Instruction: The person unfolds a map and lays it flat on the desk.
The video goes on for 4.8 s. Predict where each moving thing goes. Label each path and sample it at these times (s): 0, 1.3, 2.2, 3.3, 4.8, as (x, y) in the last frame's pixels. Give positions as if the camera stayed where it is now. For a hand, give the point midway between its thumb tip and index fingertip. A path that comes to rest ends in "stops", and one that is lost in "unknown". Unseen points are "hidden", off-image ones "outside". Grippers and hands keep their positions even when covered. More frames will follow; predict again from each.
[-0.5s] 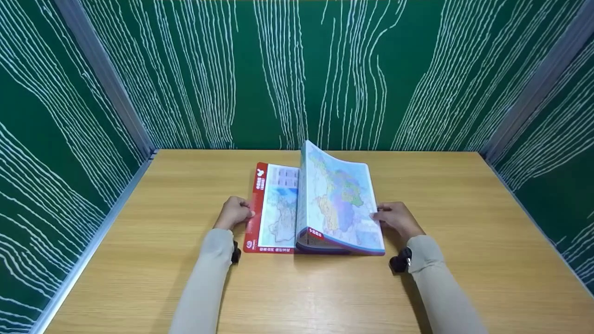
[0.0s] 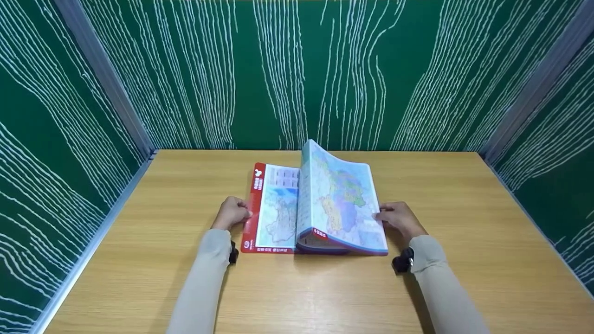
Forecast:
laminated three-panel folding map: (315, 204) (317, 202) (326, 199) stops
left hand: (262, 210) (250, 209) (241, 210) (233, 210) (220, 207)
right hand: (386, 209) (395, 210) (404, 210) (415, 209) (426, 210)

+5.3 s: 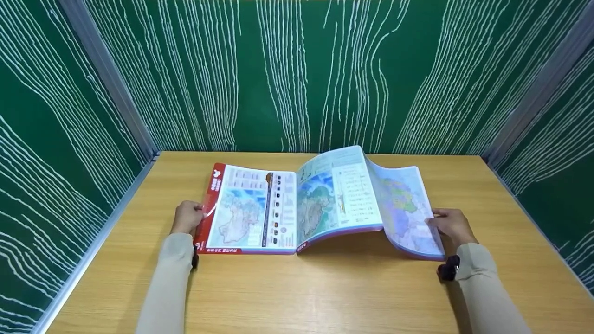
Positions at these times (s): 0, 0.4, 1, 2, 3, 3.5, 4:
left hand: (217, 208) (216, 208) (213, 208) (208, 207) stops
right hand: (439, 213) (445, 213) (452, 215) unknown

